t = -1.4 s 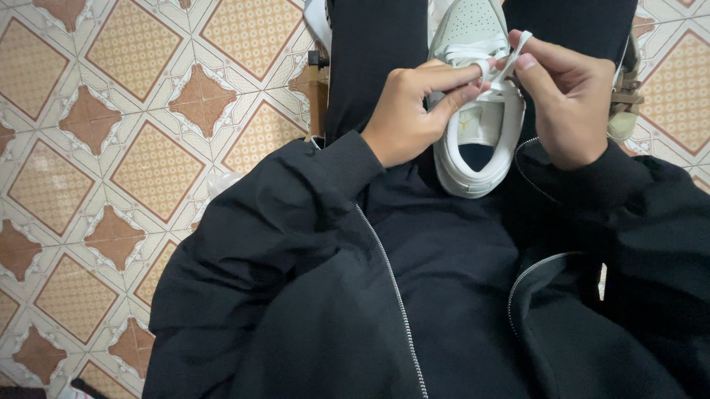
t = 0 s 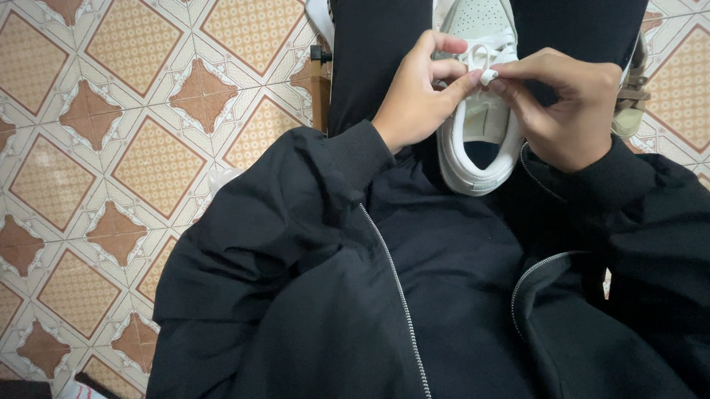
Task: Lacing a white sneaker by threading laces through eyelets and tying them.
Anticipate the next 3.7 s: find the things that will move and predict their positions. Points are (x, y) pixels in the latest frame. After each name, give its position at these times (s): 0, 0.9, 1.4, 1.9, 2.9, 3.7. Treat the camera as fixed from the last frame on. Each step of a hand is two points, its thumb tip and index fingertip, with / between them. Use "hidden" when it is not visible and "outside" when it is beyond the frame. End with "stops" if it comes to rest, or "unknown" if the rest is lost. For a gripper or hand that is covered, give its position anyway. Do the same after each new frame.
left hand: (481, 78)/(464, 56) (495, 81)/(496, 91) (500, 79)/(490, 86) (501, 81)/(500, 78) (490, 82)/(486, 83) (486, 80)/(480, 79)
right hand: (489, 75)/(493, 71) (493, 74)/(499, 53) (495, 76)/(503, 65) (512, 58)/(514, 67) (508, 76)/(508, 76) (483, 89)/(493, 84)

